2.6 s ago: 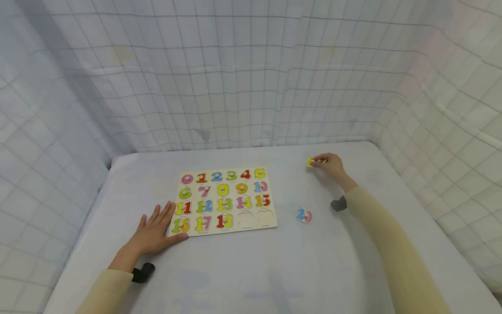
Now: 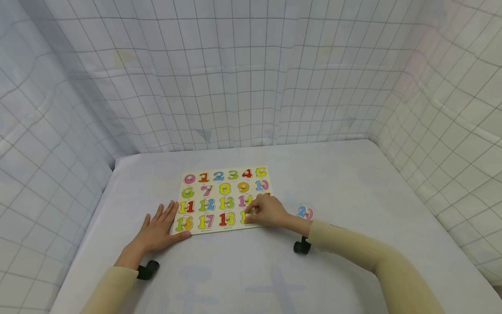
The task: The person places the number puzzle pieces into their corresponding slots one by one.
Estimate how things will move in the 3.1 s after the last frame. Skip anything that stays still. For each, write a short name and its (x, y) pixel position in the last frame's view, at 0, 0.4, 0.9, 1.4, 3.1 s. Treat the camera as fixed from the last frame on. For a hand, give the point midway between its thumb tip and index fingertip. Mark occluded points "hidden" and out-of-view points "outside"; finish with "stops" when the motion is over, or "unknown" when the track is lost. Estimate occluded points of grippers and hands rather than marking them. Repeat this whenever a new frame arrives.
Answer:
blue and pink number 20 puzzle piece: (305, 213) (305, 212) (305, 212) (298, 209) (266, 214)
right hand: (239, 217) (272, 204) (298, 213) (292, 209) (259, 214)

